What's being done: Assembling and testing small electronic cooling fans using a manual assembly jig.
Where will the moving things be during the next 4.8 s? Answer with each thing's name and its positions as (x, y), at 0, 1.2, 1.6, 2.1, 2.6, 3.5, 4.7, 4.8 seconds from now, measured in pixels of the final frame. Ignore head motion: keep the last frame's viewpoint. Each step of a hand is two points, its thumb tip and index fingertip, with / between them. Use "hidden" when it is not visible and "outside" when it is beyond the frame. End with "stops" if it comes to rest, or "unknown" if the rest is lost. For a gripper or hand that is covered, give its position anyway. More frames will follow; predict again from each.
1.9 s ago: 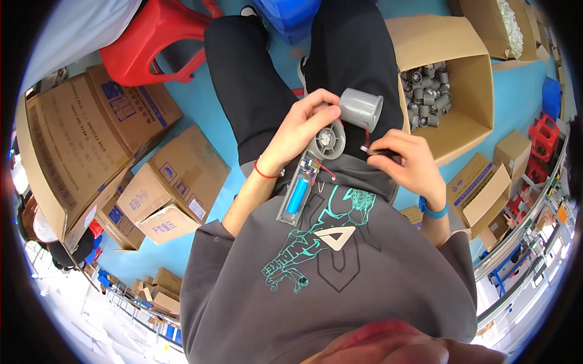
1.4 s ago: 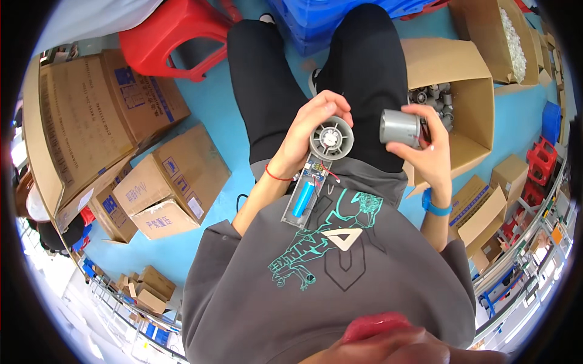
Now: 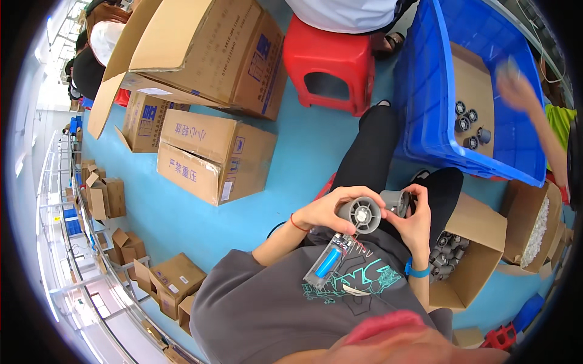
grey handheld fan with blue battery: (342, 243) (366, 198) (378, 183) (383, 194) (405, 229) (413, 222) (421, 207) (423, 206)
grey cylindrical fan motor with red wire: (395, 204) (423, 215) (497, 178) (494, 165) stops
black metal tweezers: hidden hidden hidden (500, 183) (458, 221) (465, 219) (435, 214) (435, 212)
left hand: (356, 238)/(383, 207) (382, 179)/(399, 166) (391, 158)/(414, 145) (395, 172)/(414, 161) (430, 215)/(448, 170) (436, 210)/(444, 183) (437, 184)/(440, 167) (437, 182)/(441, 167)
right hand: (386, 213)/(408, 192) (404, 226)/(429, 202) (478, 182)/(506, 165) (475, 172)/(506, 155) (426, 237)/(450, 185) (436, 227)/(453, 187) (435, 219)/(437, 211) (433, 216)/(436, 208)

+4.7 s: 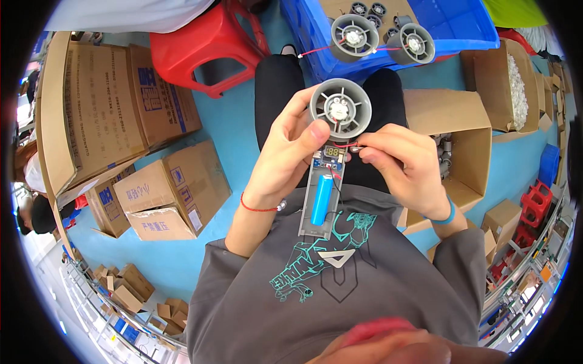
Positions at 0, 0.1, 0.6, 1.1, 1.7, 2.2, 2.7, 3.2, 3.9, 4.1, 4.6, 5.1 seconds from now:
grey handheld fan with blue battery: (331, 155) (332, 152) (338, 148) (335, 149) (331, 149) (335, 154) (335, 152) (338, 150) (339, 149) (339, 148) (344, 146) (343, 144)
black metal tweezers: (361, 148) (358, 147) (356, 141) (356, 143) (375, 144) (361, 143) (356, 145) (357, 144) (359, 143) (358, 142) (364, 141) (361, 137)
left hand: (327, 121)/(336, 90) (325, 119)/(337, 88) (333, 117)/(332, 85) (320, 115)/(330, 89) (331, 119)/(327, 87) (327, 120)/(334, 93) (322, 117)/(333, 90) (333, 119)/(333, 90) (335, 117)/(334, 88) (335, 116)/(334, 89) (336, 112)/(336, 81) (324, 103)/(335, 86)
right hand: (364, 154)/(361, 145) (359, 152)/(356, 142) (359, 150)/(360, 137) (360, 152)/(356, 135) (379, 154)/(372, 132) (364, 152)/(363, 140) (358, 152)/(360, 142) (362, 152)/(363, 139) (365, 151)/(366, 137) (364, 150)/(363, 137) stops

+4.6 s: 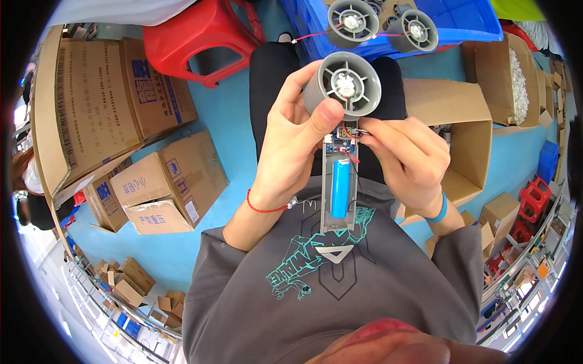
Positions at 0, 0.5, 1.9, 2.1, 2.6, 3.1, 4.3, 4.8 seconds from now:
grey handheld fan with blue battery: (343, 136) (341, 134) (440, 120) (520, 251) hidden hidden hidden hidden
grey fan housing with blue battery: hidden hidden hidden hidden (548, 210) (336, 149) (308, 147) (240, 21)
grey cylindrical fan motor with red wire: hidden hidden hidden hidden hidden (304, 76) (328, 66) outside
black metal tweezers: (363, 132) (360, 128) hidden (517, 187) hidden hidden (406, 50) outside
left hand: (334, 101)/(334, 68) (321, 91)/(333, 73) (406, 205)/(336, 7) (340, 110)/(308, 53) (297, 112)/(272, 86) (279, 148)/outside (346, 100)/(320, 41) outside
right hand: (364, 140)/(370, 122) (363, 137)/(366, 125) (478, 143)/(436, 105) (526, 269)/(542, 248) (550, 240)/(552, 233) (356, 124)/(329, 121) (348, 134)/(339, 34) outside

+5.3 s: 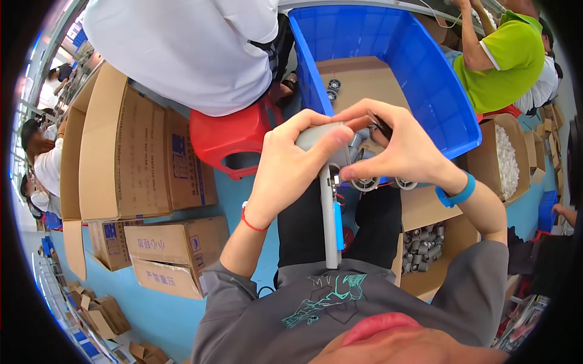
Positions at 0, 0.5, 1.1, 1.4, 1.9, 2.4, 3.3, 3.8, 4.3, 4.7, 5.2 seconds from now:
grey fan housing with blue battery: (331, 182) (326, 196) (273, 171) (298, 197) (300, 196) (307, 192) (281, 235) (319, 256) (338, 259) (343, 256) (353, 258)
grey cylindrical fan motor with red wire: (349, 148) (342, 160) (365, 63) outside hidden hidden hidden hidden hidden hidden hidden
grey cylindrical fan motor with red wire: (331, 96) (331, 96) (331, 96) (331, 96) (331, 96) (349, 98) (427, 162) (402, 216) (385, 221) (381, 222) (376, 233)
black metal tweezers: (381, 126) (384, 136) (406, 51) hidden hidden hidden (442, 180) (424, 227) hidden hidden hidden
left hand: (348, 133)/(336, 127) (347, 153)/(339, 143) (257, 133)/(270, 139) (278, 172)/(291, 175) (279, 172)/(290, 174) (289, 168)/(298, 171) (277, 195)/(302, 203) (324, 204)/(343, 224) (329, 199)/(357, 220) (331, 200)/(358, 220) (351, 213)/(377, 221)
right hand: (350, 180)/(341, 122) (351, 195)/(346, 141) (379, 73)/(378, 41) outside (335, 71)/(335, 62) (355, 105)/(347, 89) (420, 178)/(432, 152) (401, 242)/(407, 198) (400, 242)/(380, 224) (396, 239)/(375, 224) (385, 252)/(370, 217)

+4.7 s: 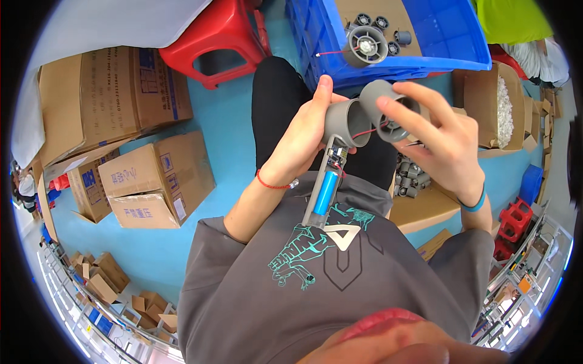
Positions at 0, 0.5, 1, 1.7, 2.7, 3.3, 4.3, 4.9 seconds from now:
grey fan housing with blue battery: (337, 156) (351, 157) (356, 151) (378, 149) (387, 164) (401, 190) (397, 184) (385, 178)
grey cylindrical fan motor with red wire: (389, 110) (383, 125) (364, 94) (381, 93) (384, 107) (406, 133) (395, 129) (383, 127)
black metal tweezers: hidden hidden hidden (388, 136) (413, 141) hidden hidden (393, 174)
left hand: (322, 76)/(356, 110) (350, 92)/(381, 112) (346, 101)/(374, 84) (371, 107)/(377, 76) (385, 129)/(390, 80) (406, 184)/(424, 101) (397, 164)/(412, 95) (377, 123)/(397, 105)
right hand: (407, 139)/(386, 105) (394, 153)/(377, 97) (422, 158)/(423, 140) (401, 147)/(396, 134) (419, 145)/(406, 150) (409, 173)/(403, 167) (412, 171)/(399, 181) (401, 172)/(388, 180)

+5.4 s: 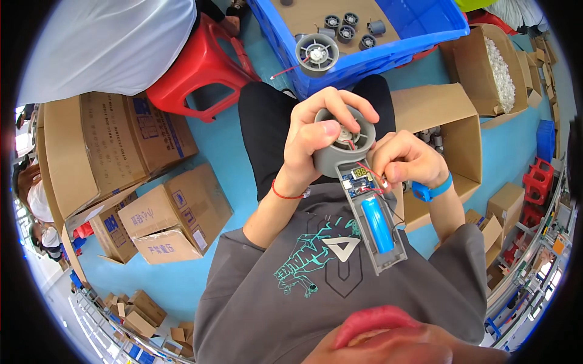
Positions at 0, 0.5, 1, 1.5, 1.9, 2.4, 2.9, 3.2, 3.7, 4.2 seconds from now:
grey fan housing with blue battery: (358, 180) (360, 164) (367, 182) (364, 182) (342, 167) (346, 163) (333, 178) (338, 177) (338, 180) (336, 183)
grey cylindrical fan motor with red wire: (344, 133) (333, 127) (333, 136) (327, 138) (321, 116) (322, 118) (323, 124) (322, 123) (325, 126) (327, 127)
black metal tweezers: (395, 161) (419, 145) (405, 152) (412, 167) (391, 164) (382, 158) (372, 145) (361, 157) (361, 162) (360, 165)
left hand: (328, 129)/(353, 128) (335, 132)/(345, 123) (362, 171)/(345, 126) (356, 173)/(334, 145) (336, 139)/(322, 129) (344, 134)/(331, 126) (317, 132)/(329, 121) (319, 130)/(332, 114) (321, 133)/(332, 119) (325, 134)/(326, 131)
right hand: (387, 176)/(375, 185) (396, 156)/(387, 144) (382, 169)/(392, 182) (398, 178)/(395, 172) (408, 160)/(394, 162) (400, 169)/(397, 148) (373, 152)/(366, 149) (361, 160)/(356, 154) (360, 170)/(356, 159) (359, 176)/(359, 160)

